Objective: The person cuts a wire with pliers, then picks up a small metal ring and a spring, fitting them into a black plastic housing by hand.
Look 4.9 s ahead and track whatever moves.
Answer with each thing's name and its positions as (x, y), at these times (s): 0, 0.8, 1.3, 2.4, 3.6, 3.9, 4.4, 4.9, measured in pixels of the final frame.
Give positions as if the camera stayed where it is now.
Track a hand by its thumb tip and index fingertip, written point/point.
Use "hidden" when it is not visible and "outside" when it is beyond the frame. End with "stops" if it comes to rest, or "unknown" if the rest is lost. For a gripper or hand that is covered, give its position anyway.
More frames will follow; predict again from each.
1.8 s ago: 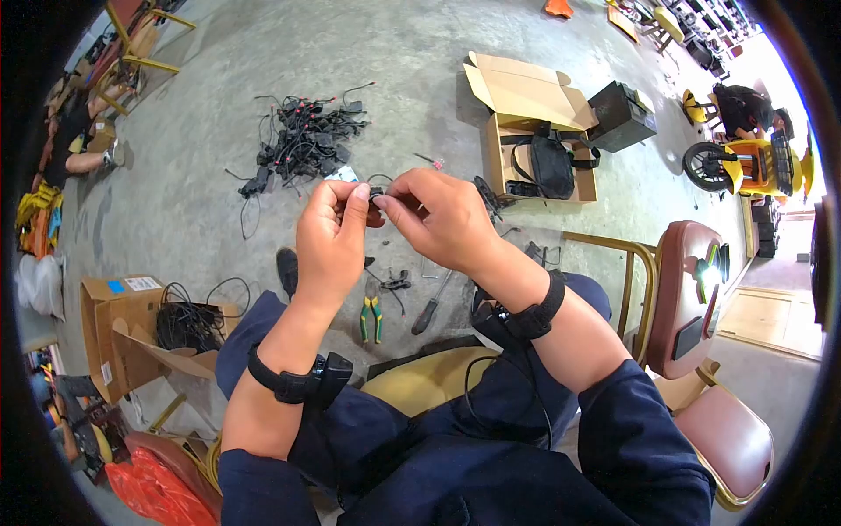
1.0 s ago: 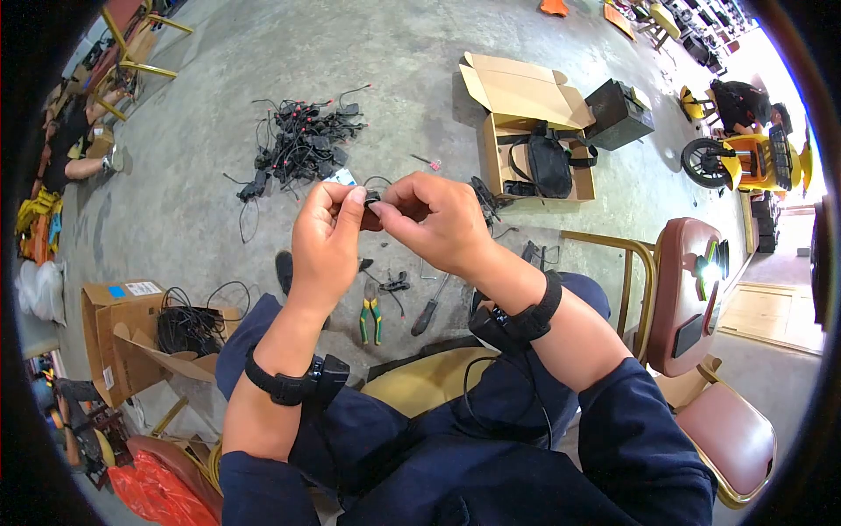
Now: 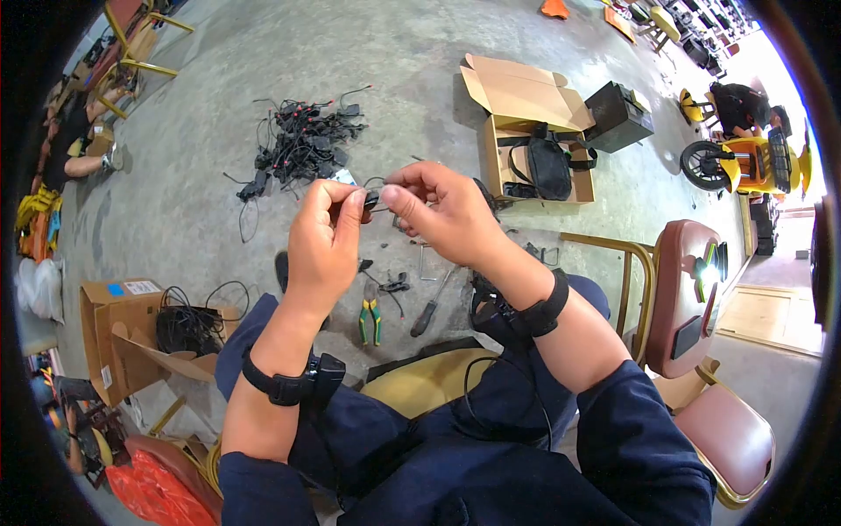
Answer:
black plastic housing: (393, 287) (393, 287) (393, 287) (393, 287) (397, 279) (400, 278) (370, 267) (369, 269)
small black plastic part: (371, 201) (377, 202) (367, 220) hidden hidden hidden hidden hidden
left hand: (361, 193)/(359, 199) (365, 196)/(362, 200) (359, 214)/(363, 211) (402, 293)/(393, 295) (395, 289)/(387, 273) (390, 291)/(391, 279) (371, 271)/(367, 267) (368, 272)/(370, 271)
right hand: (387, 198)/(402, 187) (391, 189)/(386, 206) (424, 223)/(424, 219) (466, 296)/(471, 299) (408, 277)/(415, 280) (405, 265)/(413, 281) (415, 296)/(421, 291) (395, 281)/(395, 280)

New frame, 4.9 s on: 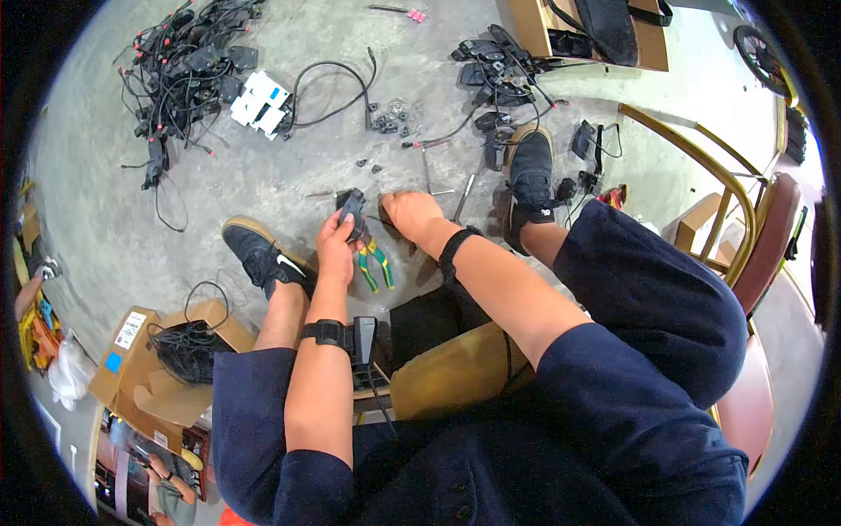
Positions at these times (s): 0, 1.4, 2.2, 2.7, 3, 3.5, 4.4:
black plastic housing: (351, 210) (337, 204) (335, 201) (295, 473) outside outside outside
left hand: (350, 215)/(352, 207) (335, 209)/(336, 201) (331, 207)/(334, 198) (241, 517)/(232, 389) outside outside outside
right hand: (394, 209)/(394, 205) (385, 196)/(390, 190) (378, 179)/(386, 176) unknown

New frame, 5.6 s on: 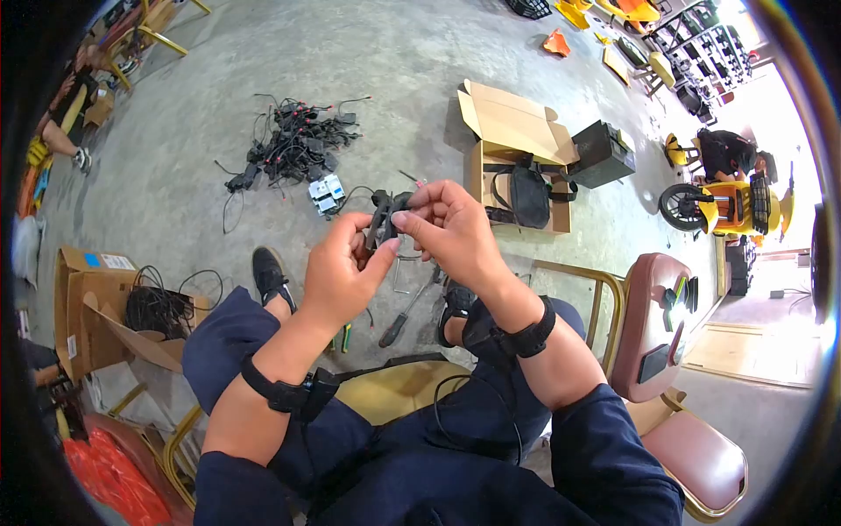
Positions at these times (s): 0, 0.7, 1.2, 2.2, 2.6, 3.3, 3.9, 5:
black plastic housing: (385, 218) (402, 221) (398, 230) (410, 221) (402, 223) (404, 224) (395, 234) (396, 227)
small metal spring: hidden hidden (337, 237) (366, 233) (366, 248) (364, 230) (375, 236) (375, 229)
left hand: (391, 242)/(378, 227) (353, 221)/(363, 215) (334, 225)/(361, 196) (355, 233)/(372, 218) (353, 251)/(370, 230) (356, 236)/(365, 220) (369, 241)/(374, 227) (368, 237)/(372, 219)
right hand: (400, 219)/(406, 206) (413, 203)/(399, 188) (406, 212)/(385, 207) (422, 200)/(391, 188) (415, 204)/(384, 193) (416, 204)/(387, 194) (407, 215)/(390, 211) (408, 209)/(395, 204)

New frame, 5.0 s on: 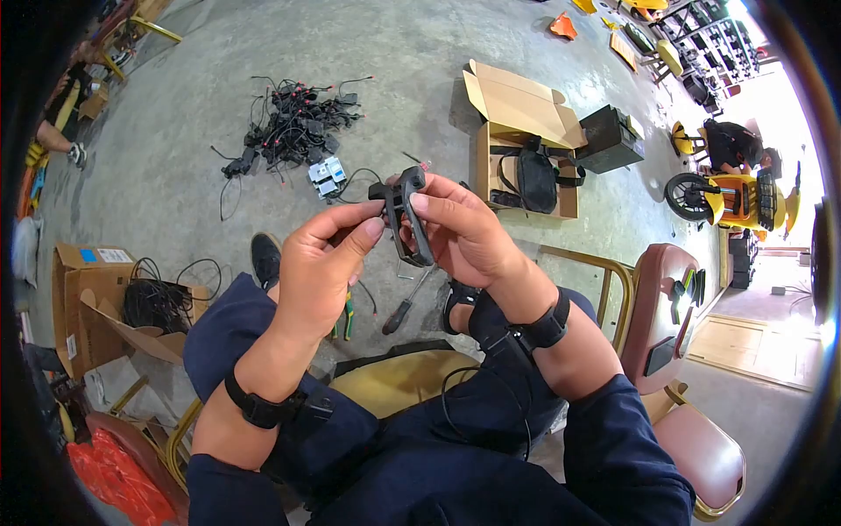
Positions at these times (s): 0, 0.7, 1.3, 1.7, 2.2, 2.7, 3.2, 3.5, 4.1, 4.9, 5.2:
black plastic housing: (406, 216) (413, 208) (417, 200) (414, 203) (410, 212) stops
small metal spring: (382, 217) (337, 213) (339, 196) (377, 213) (384, 217) stops
left hand: (375, 227)/(380, 206) (332, 209)/(352, 193) (332, 199)/(349, 188) (365, 211)/(386, 208) (370, 215)/(387, 208) (373, 218)/(374, 204) (380, 225)/(366, 206) (380, 225)/(368, 207) stops
right hand: (420, 195)/(405, 190) (429, 191)/(399, 177) (433, 183)/(401, 175) (433, 188)/(400, 177) (427, 195)/(399, 185) (425, 196)/(398, 185) stops

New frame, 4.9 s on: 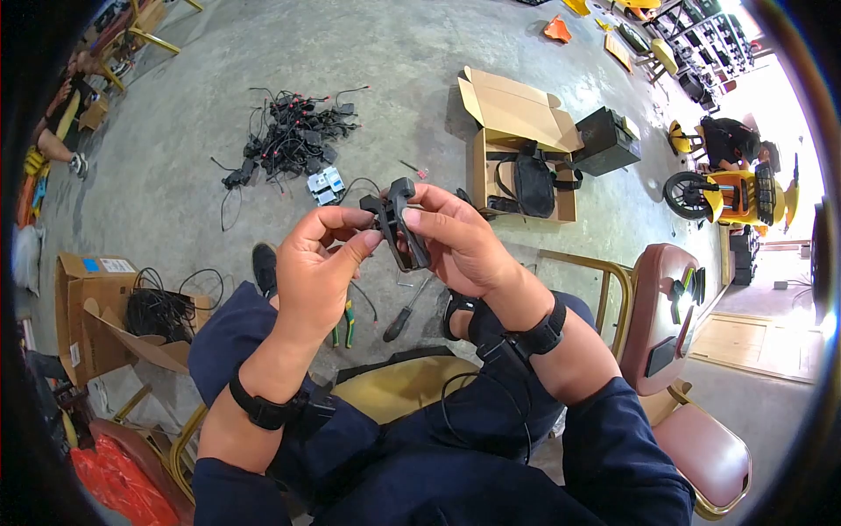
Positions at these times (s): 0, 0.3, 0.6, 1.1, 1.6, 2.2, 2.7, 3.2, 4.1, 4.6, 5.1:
left hand: (375, 237)/(367, 220) (375, 235)/(367, 218) (373, 236)/(363, 214) (370, 231)/(365, 213) (371, 233)/(366, 214) (368, 232)/(358, 211) (370, 237)/(356, 211) (370, 238)/(354, 211) (368, 235)/(351, 210) (365, 227)/(356, 210) (363, 234)/(346, 205)

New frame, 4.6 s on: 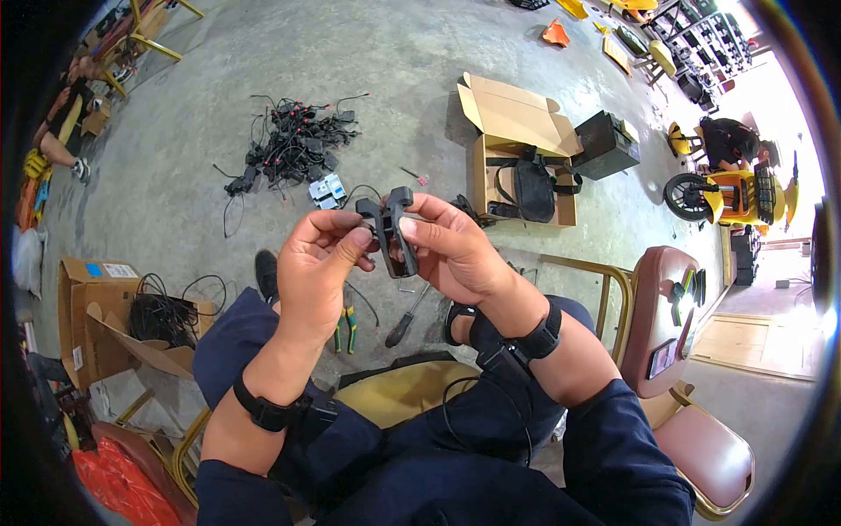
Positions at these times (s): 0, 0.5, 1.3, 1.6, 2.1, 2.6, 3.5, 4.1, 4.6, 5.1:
black plastic housing: (392, 231) (390, 231) (391, 229) (390, 232) (381, 236) (385, 235) (390, 256) stops
right hand: (409, 219)/(392, 204) (407, 222)/(392, 205) (411, 222)/(396, 205) (410, 227)/(397, 210) (400, 227)/(381, 223) (403, 228)/(382, 223) (409, 251)/(386, 221) (409, 255)/(388, 222) (416, 255)/(389, 222) (416, 254)/(391, 222)

